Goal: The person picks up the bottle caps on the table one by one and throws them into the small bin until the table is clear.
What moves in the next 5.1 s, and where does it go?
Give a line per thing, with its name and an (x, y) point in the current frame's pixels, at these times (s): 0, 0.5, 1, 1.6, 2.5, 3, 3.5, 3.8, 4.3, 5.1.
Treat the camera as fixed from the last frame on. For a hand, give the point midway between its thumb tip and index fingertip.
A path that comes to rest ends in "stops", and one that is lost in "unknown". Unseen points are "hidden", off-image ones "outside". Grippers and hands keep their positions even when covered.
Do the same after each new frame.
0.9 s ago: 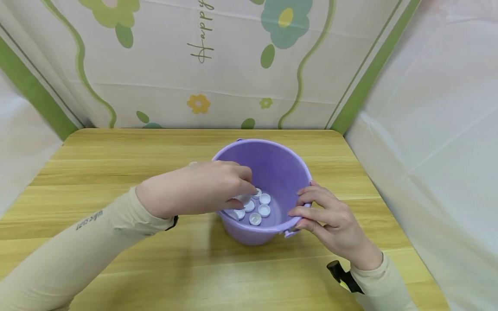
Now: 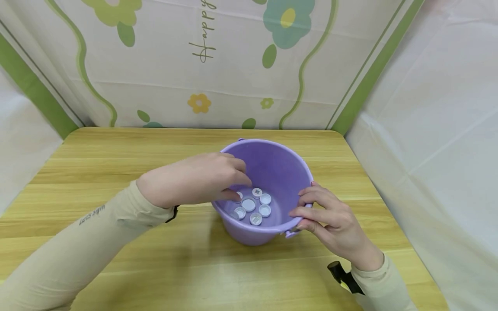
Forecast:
white bottle cap: (194, 165) (194, 165) (194, 165) (194, 165) (194, 164) (193, 165) (194, 165) (192, 164) (197, 138) (247, 150)
left hand: (242, 198) (225, 169) (198, 152) (190, 162) (194, 169) (195, 170) (196, 169) (194, 167) (200, 145) (246, 158)

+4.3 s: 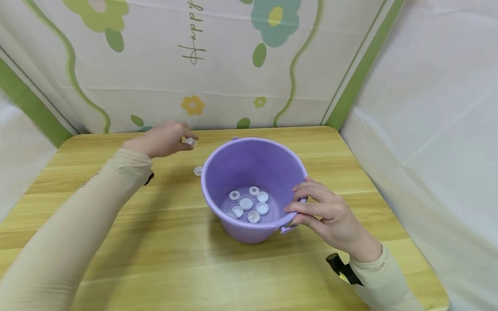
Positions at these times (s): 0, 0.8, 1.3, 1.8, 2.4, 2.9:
white bottle cap: (188, 141) (236, 151) (248, 159) (245, 196) stops
left hand: (193, 147) (237, 159) (249, 167) (249, 164) (237, 141) unknown

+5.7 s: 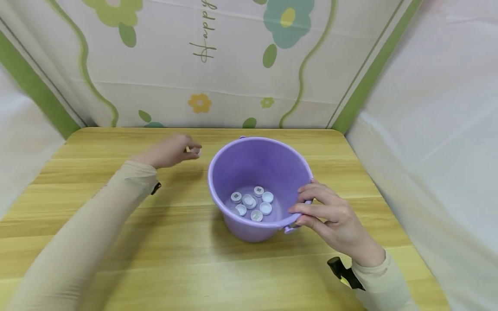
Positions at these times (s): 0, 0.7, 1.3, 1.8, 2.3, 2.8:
white bottle cap: (196, 153) (227, 148) (276, 162) (285, 163) (270, 202) (270, 202)
left hand: (197, 158) (228, 154) (274, 172) (285, 172) (283, 177) (266, 165)

